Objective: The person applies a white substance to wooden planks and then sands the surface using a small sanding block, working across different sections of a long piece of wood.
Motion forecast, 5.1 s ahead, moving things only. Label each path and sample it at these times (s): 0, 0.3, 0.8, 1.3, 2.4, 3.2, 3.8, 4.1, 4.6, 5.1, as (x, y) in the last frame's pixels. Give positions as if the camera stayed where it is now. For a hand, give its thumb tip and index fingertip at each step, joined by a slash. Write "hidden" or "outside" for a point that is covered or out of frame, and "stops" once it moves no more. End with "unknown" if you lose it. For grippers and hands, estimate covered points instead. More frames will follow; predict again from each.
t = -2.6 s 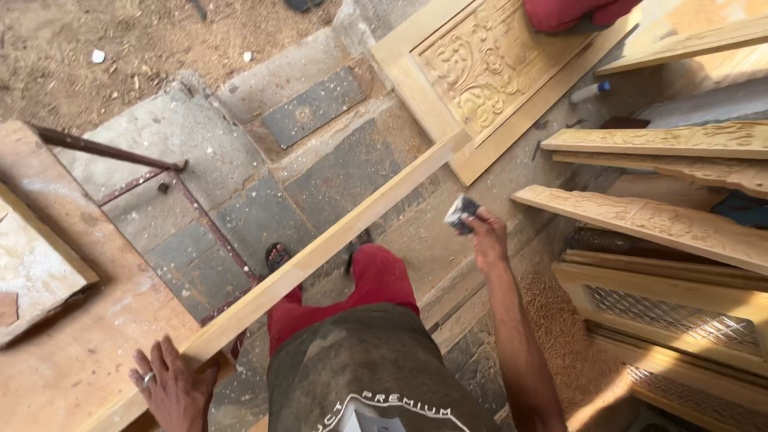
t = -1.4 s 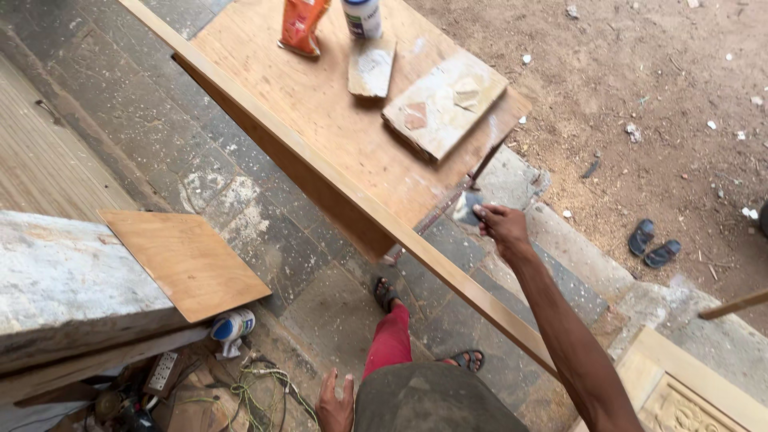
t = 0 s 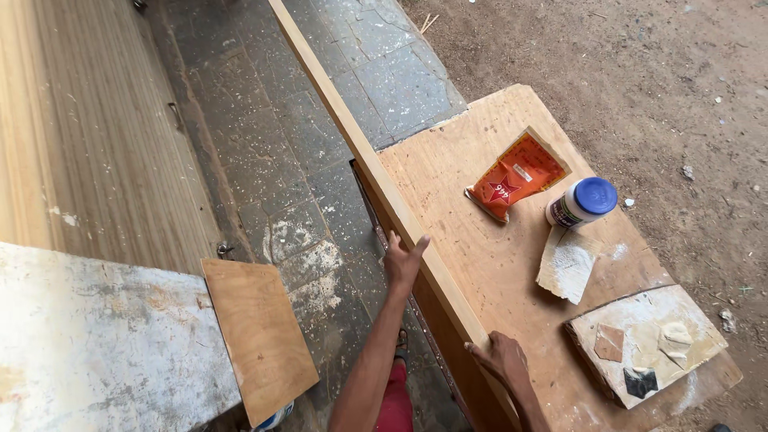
long carved wooden plank: (386, 192) (380, 184) (342, 223) (302, 251) (475, 295) (337, 48) stops
small dark putty scraper: (641, 383) (641, 383) (641, 383) (641, 383) (641, 383) (631, 383) (435, 209) (350, 133) (324, 62) (304, 29)
left hand: (428, 239)/(387, 234) (414, 210)/(395, 219) (365, 291)/(363, 276) (342, 359)/(342, 327) (407, 230)/(408, 229) (305, 252)/(285, 243) (243, 142)/(233, 133) (277, 61)/(277, 49) (298, 29)/(308, 20) (309, 18)/(316, 24)
right hand: (468, 349)/(492, 348) (457, 343)/(471, 320) (438, 391)/(450, 353) (416, 427)/(429, 389) (471, 355)/(488, 320) (625, 386)/(648, 391) (440, 205)/(444, 201) (354, 131)/(357, 131) (323, 63)/(326, 63) (294, 24)/(304, 28)

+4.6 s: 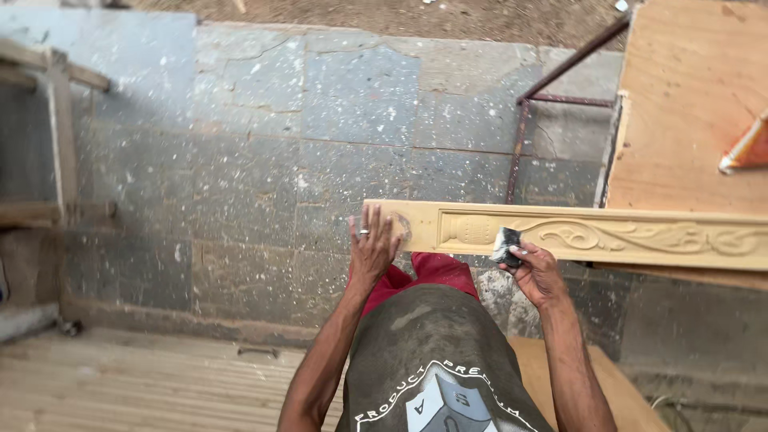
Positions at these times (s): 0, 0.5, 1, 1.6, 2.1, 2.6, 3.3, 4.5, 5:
small dark putty scraper: (508, 246) (405, 230) (404, 237) (402, 223) (402, 232) (416, 236) (378, 241) (385, 251) (399, 248)
left hand: (400, 237)/(388, 217) (377, 210)/(380, 202) (376, 210)/(381, 198) (374, 208)/(380, 202) (357, 187)/(360, 174) (261, 161)/(257, 147) (247, 174)/(244, 165) (239, 181)/(240, 181) (232, 185)/(232, 184)
right hand: (517, 252)/(511, 245) (396, 241)/(407, 231) (389, 252)/(401, 242) (394, 231)/(401, 232) (387, 236)/(396, 230) (411, 244)/(421, 241) (374, 250)/(385, 245) (375, 259)/(383, 256) (396, 259)/(405, 253)

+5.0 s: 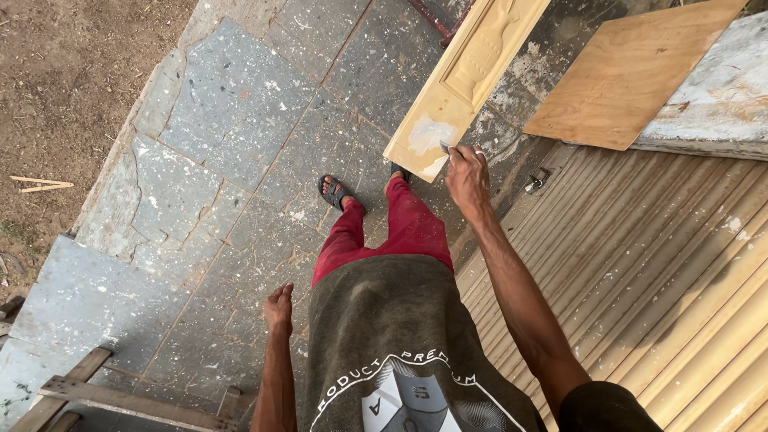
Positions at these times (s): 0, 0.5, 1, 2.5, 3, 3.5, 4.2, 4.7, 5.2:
small dark putty scraper: (445, 149) (426, 153) (426, 169) (390, 171) (385, 172) (420, 173) (467, 140) (470, 125) (453, 135)
left hand: (290, 278)/(286, 278) (294, 283)/(292, 282) (288, 278)/(287, 277) (273, 271)/(276, 270) (288, 267)/(288, 267) (294, 265)/(297, 266) (305, 283)/(305, 285) (307, 272)/(306, 273) (308, 287)/(309, 288)
right hand: (455, 158)/(455, 146) (432, 168)/(432, 156) (433, 177)/(431, 165) (386, 177)/(388, 162) (391, 190)/(394, 177) (428, 183)/(426, 178) (473, 149)/(468, 137) (477, 135)/(477, 124) (461, 147)/(458, 133)

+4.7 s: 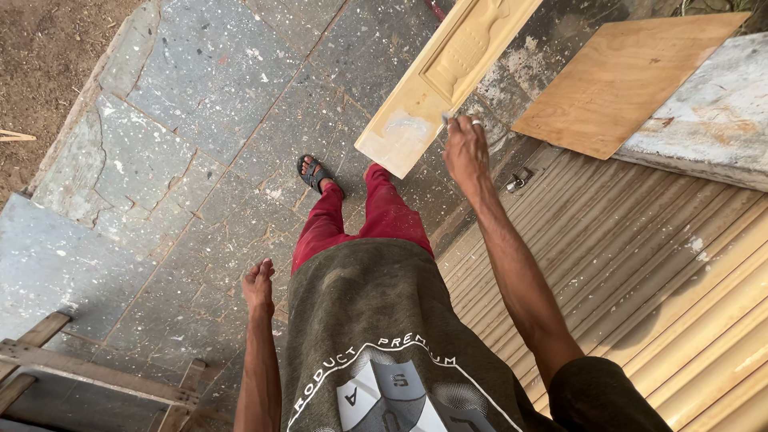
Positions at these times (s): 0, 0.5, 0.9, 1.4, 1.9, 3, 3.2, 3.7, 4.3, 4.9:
small dark putty scraper: (446, 121) (427, 131) (405, 156) (396, 123) (381, 146) (408, 163) (413, 136) (388, 157) (382, 171) (526, 146)
left hand: (268, 259)/(268, 258) (268, 274)/(270, 274) (261, 272)/(262, 271) (260, 271)/(261, 270) (263, 277)/(265, 277) (254, 282)/(255, 281) (265, 278)/(266, 278) (271, 245)/(270, 242) (290, 267)/(290, 265) (322, 184)/(315, 179)
right hand: (453, 132)/(454, 121) (435, 144)/(433, 129) (414, 170)/(413, 154) (404, 143)/(403, 125) (393, 159)/(392, 143) (422, 164)/(409, 160) (423, 148)/(417, 134) (398, 169)/(397, 154) (405, 169)/(390, 163) (529, 155)/(533, 147)

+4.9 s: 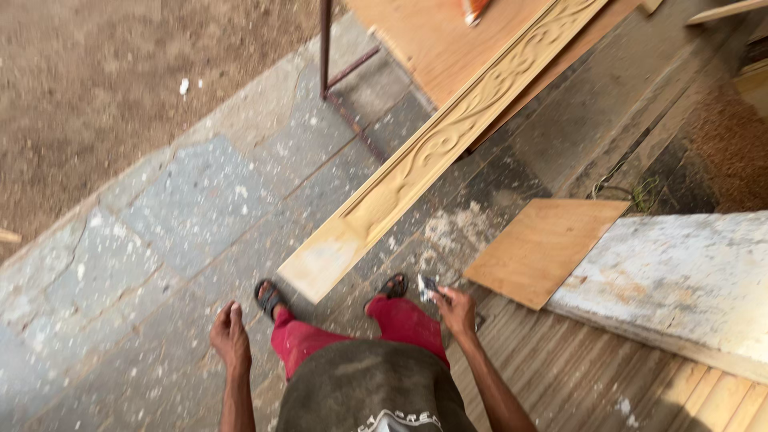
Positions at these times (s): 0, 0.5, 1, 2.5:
small dark putty scraper: (427, 287) (545, 194) (616, 43) outside
left hand: (235, 305)/(233, 300) (410, 212)/(403, 218) (500, 58)/(494, 69) (570, 18)/outside
right hand: (433, 296)/(438, 289) (546, 203)/(538, 206) (613, 61)/(606, 66) outside

